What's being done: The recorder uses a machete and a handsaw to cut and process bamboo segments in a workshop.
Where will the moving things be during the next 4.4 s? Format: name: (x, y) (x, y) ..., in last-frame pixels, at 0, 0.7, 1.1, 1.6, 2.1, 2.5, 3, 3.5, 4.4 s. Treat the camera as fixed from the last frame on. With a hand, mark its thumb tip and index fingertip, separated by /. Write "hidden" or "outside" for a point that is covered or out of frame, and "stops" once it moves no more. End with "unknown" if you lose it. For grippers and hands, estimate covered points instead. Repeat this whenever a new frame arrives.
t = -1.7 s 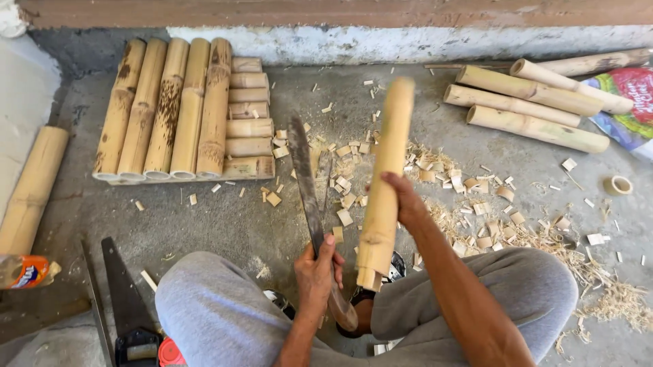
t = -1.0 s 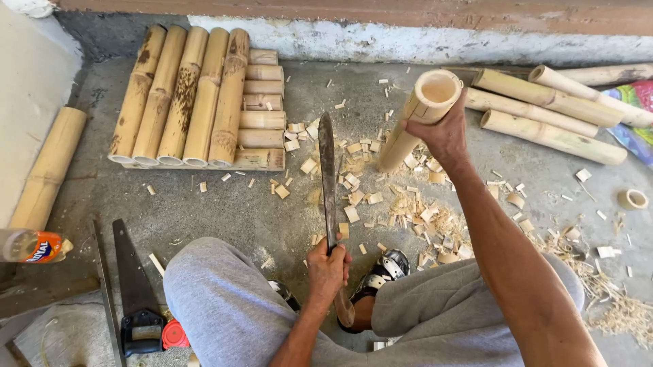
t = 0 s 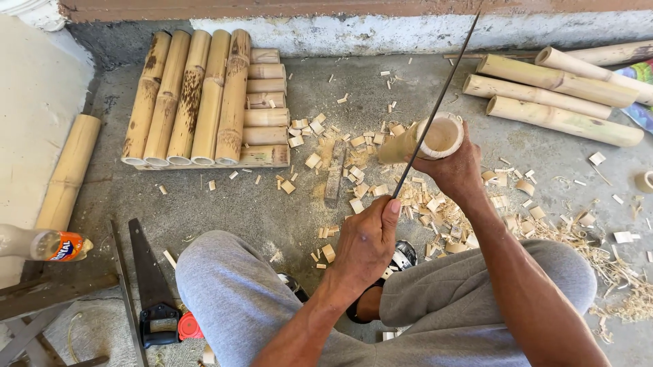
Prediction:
machete with wooden handle: (422, 138) (413, 145) (414, 148) (419, 137) (438, 132) (433, 132) (432, 135) stops

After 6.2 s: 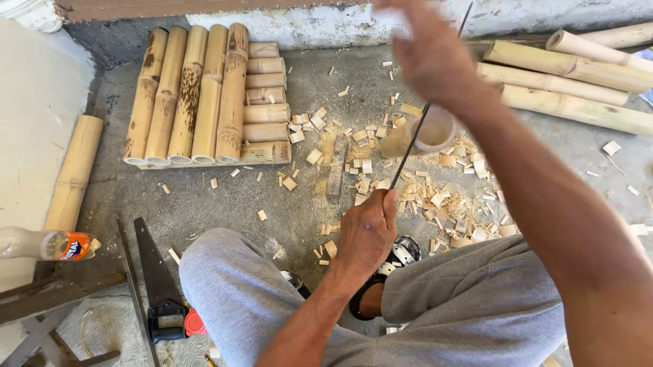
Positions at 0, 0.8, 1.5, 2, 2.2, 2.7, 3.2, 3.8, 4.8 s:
machete with wooden handle: (417, 131) (369, 181) (412, 177) (415, 175) (407, 160) (419, 164) (461, 124) (457, 124) (445, 123)
bamboo segment with notched ends: (418, 134) (434, 136) (437, 133) (440, 132) (437, 128) (438, 131) stops
left hand: (395, 195)/(393, 210) (365, 200)/(384, 216) (391, 206)/(412, 229) (393, 203)/(413, 226) (389, 207)/(408, 225) (395, 211)/(405, 229) (418, 199)/(417, 204) (423, 190)/(421, 196) (421, 185)/(411, 206)

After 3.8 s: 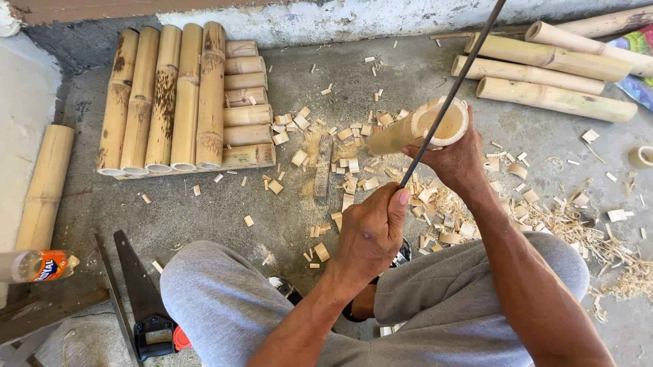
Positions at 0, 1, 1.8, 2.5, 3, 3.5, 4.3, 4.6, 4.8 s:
machete with wooden handle: (437, 122) (425, 121) (422, 121) (420, 121) (420, 122) (428, 130) (410, 157) (397, 177) (405, 179)
bamboo segment with notched ends: (417, 128) (412, 131) (411, 134) (409, 135) (410, 133) (421, 136) (426, 143) (428, 133) (430, 134)
left hand: (404, 194)/(403, 198) (402, 187)/(393, 208) (397, 188)/(392, 210) (398, 189)/(389, 208) (399, 190)/(391, 209) (402, 192)/(392, 213) (389, 206)/(404, 223) (383, 222)/(399, 243) (382, 223)/(398, 246)
right hand: (403, 150)/(439, 109) (398, 150)/(432, 113) (397, 151)/(435, 113) (395, 153)/(433, 118) (419, 153)/(445, 116) (407, 41)/(412, 20) (415, 151)/(446, 115) (423, 149)/(446, 118) (427, 151)/(447, 122)

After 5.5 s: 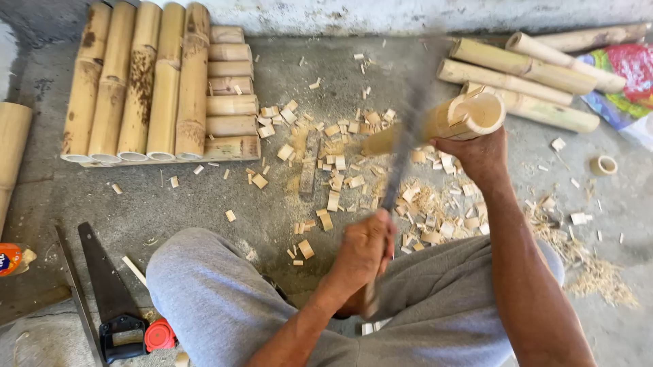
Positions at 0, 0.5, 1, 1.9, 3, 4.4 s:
machete with wooden handle: (398, 173) (408, 184) (388, 146) (348, 172) (419, 131) (407, 143)
bamboo segment with notched ends: (437, 123) (430, 128) (427, 127) (420, 136) (411, 136) (410, 142)
left hand: (382, 217)/(395, 242) (384, 219)/(396, 246) (380, 206)/(396, 229) (342, 209)/(360, 229) (394, 195)/(389, 209) (385, 200)/(381, 225)
right hand: (430, 142)/(449, 113) (426, 140)/(447, 112) (424, 147)/(446, 118) (416, 160)/(434, 118) (389, 151)/(431, 119) (393, 155)/(426, 120)

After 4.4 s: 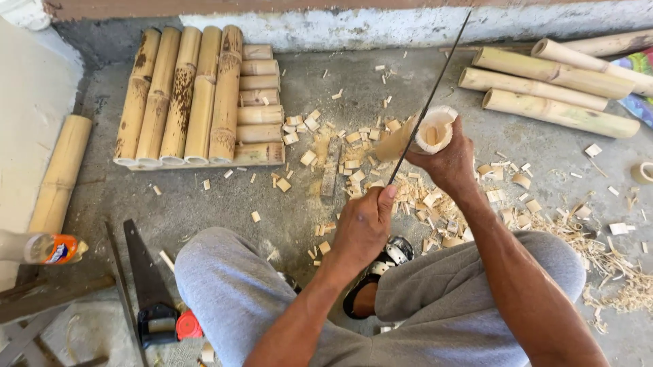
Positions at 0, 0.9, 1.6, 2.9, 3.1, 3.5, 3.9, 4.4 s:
machete with wooden handle: (413, 137) (423, 126) (425, 129) (405, 163) (363, 164) (418, 171) (415, 164) (402, 140)
bamboo segment with notched ends: (416, 137) (416, 134) (417, 137) (437, 131) (428, 137) (428, 134) (423, 134) (435, 128)
left hand: (391, 190)/(389, 215) (396, 192)/(395, 208) (398, 191)/(395, 201) (378, 184)/(393, 213) (358, 186)/(377, 203) (394, 205)/(405, 227) (395, 191)/(411, 219) (384, 185)/(404, 206)
right hand: (404, 151)/(436, 117) (404, 151)/(437, 116) (404, 153)/(438, 119) (425, 152)/(456, 113) (429, 149)/(460, 113) (428, 147)/(451, 116) (423, 152)/(442, 121) (435, 143)/(460, 112)

